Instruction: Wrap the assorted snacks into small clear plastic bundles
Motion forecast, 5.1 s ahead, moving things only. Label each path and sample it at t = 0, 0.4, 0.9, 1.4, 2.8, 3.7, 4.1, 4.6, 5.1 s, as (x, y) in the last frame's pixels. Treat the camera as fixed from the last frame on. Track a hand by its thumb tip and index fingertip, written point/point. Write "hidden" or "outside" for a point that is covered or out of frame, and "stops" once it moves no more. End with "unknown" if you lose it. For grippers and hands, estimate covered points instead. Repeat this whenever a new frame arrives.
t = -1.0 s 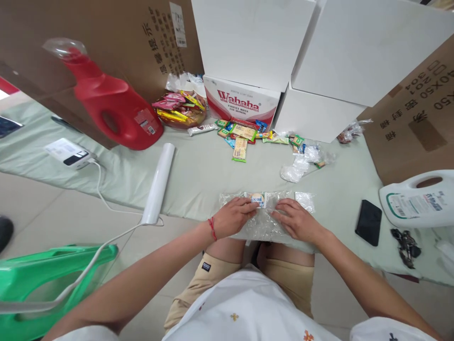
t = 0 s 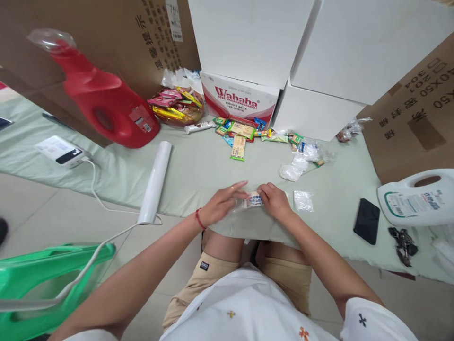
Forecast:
small white and green cracker packet: (255, 200) (253, 198) (257, 199) (258, 198) (235, 201) (245, 196) (240, 196) (239, 196) (298, 221)
clear plastic wrap sheet: (251, 201) (245, 198) (249, 198) (253, 199) (234, 202) (244, 193) (240, 195) (239, 196) (299, 221)
left hand: (231, 202)/(248, 184) (229, 199)/(228, 204) (250, 205)/(262, 200) (250, 203)/(261, 199) (226, 202)/(224, 202) (243, 196)/(246, 190) (244, 200)/(245, 183) (239, 193)/(241, 183) (265, 200)/(264, 202)
right hand: (259, 191)/(257, 194) (259, 191)/(257, 195) (260, 191)/(258, 195) (270, 194)/(274, 196) (246, 200)/(236, 193) (251, 208)/(249, 188) (244, 206)/(237, 188) (249, 194)/(240, 185) (301, 214)/(298, 211)

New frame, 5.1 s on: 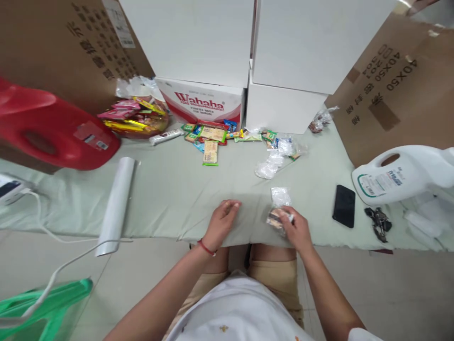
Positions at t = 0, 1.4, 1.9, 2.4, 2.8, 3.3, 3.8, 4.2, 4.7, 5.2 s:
clear plastic wrap sheet: (275, 161) (275, 161) (274, 159) (242, 210) (245, 209) (241, 206) (237, 210) (237, 215) (235, 213) (229, 217)
left hand: (238, 204)/(240, 206) (212, 211)/(216, 209) (211, 212)/(216, 212) (240, 206)/(241, 212) (243, 212)/(239, 218) (221, 203)/(220, 209) (222, 210)/(225, 215) (236, 209)/(233, 217) (218, 200)/(218, 208) (212, 201)/(214, 209)

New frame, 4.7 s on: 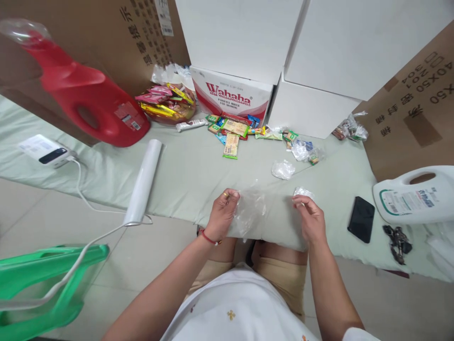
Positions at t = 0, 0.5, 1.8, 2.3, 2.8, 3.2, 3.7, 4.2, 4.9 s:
clear plastic wrap sheet: (254, 207) (247, 211) (255, 206) (252, 215) (249, 209) (257, 207) (265, 209) (268, 213) (274, 205)
left hand: (239, 192)/(237, 200) (233, 192)/(233, 200) (250, 219)/(249, 215) (247, 208)/(245, 213) (233, 196)/(228, 201) (257, 217)/(249, 207) (244, 205)/(240, 210) (258, 206)/(253, 209) (243, 195)/(234, 199)
right hand: (296, 203)/(293, 203) (262, 201)/(261, 199) (251, 217)/(250, 217) (261, 211)/(259, 209) (270, 207)/(269, 210) (273, 204)/(272, 208) (285, 205)/(282, 208) (285, 213)/(281, 214) (305, 211)/(301, 210)

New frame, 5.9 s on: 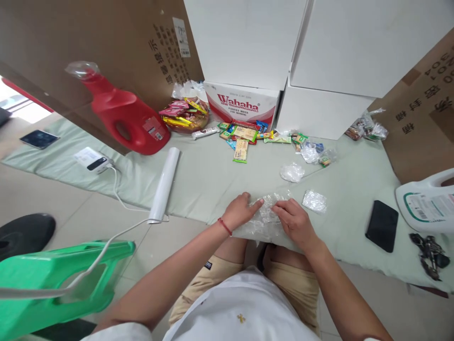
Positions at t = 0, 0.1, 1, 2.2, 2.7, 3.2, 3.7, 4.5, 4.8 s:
clear plastic wrap sheet: (266, 214) (265, 217) (258, 207) (265, 208) (270, 208) (266, 207) (258, 211) (261, 208) (261, 208)
left hand: (265, 201)/(254, 203) (266, 201)/(257, 210) (241, 191)/(243, 199) (254, 190)/(257, 179) stops
right hand: (278, 212)/(266, 211) (282, 212)/(270, 210) (277, 193)/(275, 196) (303, 224)/(304, 228) (301, 175)/(297, 177) (266, 236)/(265, 242) (271, 197)/(272, 190) (279, 143)/(278, 138) (283, 144)/(284, 142)

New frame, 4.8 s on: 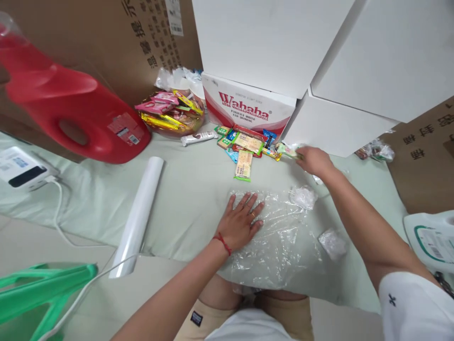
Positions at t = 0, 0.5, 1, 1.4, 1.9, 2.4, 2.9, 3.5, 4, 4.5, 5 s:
clear plastic wrap sheet: (272, 239) (272, 239) (272, 239) (272, 239) (272, 239) (272, 239) (270, 240) (267, 255) (272, 252) (264, 231) (278, 230)
pair of green and yellow snack sticks: (286, 151) (290, 168) (265, 225) (272, 228) (272, 228) (262, 236) (271, 240) (272, 241) (273, 243) (264, 235) (259, 235)
red snack stick: hidden hidden hidden (257, 139) (270, 213) (259, 229) (267, 226) (268, 231) (269, 230) (263, 225) hidden
left hand: (261, 223)/(265, 204) (261, 221)/(264, 201) (254, 213)/(258, 197) (263, 227)/(262, 207) (249, 211)/(257, 196) (253, 213)/(261, 206) (247, 207)/(249, 191) (231, 272)/(252, 262) (242, 271)/(248, 267) (233, 232)/(229, 220) (252, 232)/(256, 230)
right hand: (294, 161)/(294, 158) (294, 177)/(293, 174) (268, 227)/(263, 208) (255, 138)/(255, 133) (282, 219)/(277, 213) (267, 247)/(263, 229) (279, 202)/(278, 184) (301, 272)/(293, 258) (308, 259)/(301, 262) (288, 221)/(282, 216) (268, 235)/(260, 223)

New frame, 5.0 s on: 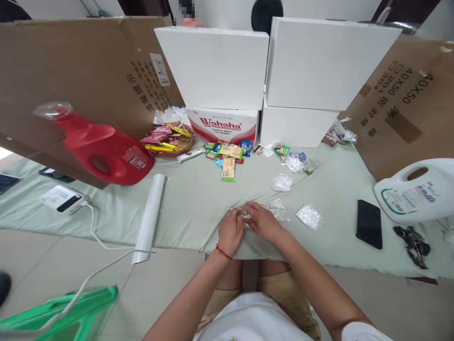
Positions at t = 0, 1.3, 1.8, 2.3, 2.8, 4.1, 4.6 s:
clear plastic wrap sheet: (261, 213) (252, 212) (252, 210) (247, 212) (240, 208) (246, 234) (247, 229)
pair of green and yellow snack sticks: (245, 219) (257, 215) (259, 212) (248, 219) (239, 211) (246, 228) (248, 223)
red snack stick: hidden (253, 208) (251, 206) hidden hidden (240, 240) (245, 237)
left hand: (238, 216)/(243, 215) (245, 220)/(250, 215) (246, 231)/(249, 213) (243, 230)/(247, 210) (212, 224)/(214, 214) (232, 212)/(242, 209) (247, 219)/(244, 216)
right hand: (251, 216)/(244, 209) (250, 228)/(246, 214) (249, 234)/(247, 214) (248, 224)/(240, 207) (247, 217)/(240, 204) (244, 243)/(243, 245) (251, 237)/(251, 219)

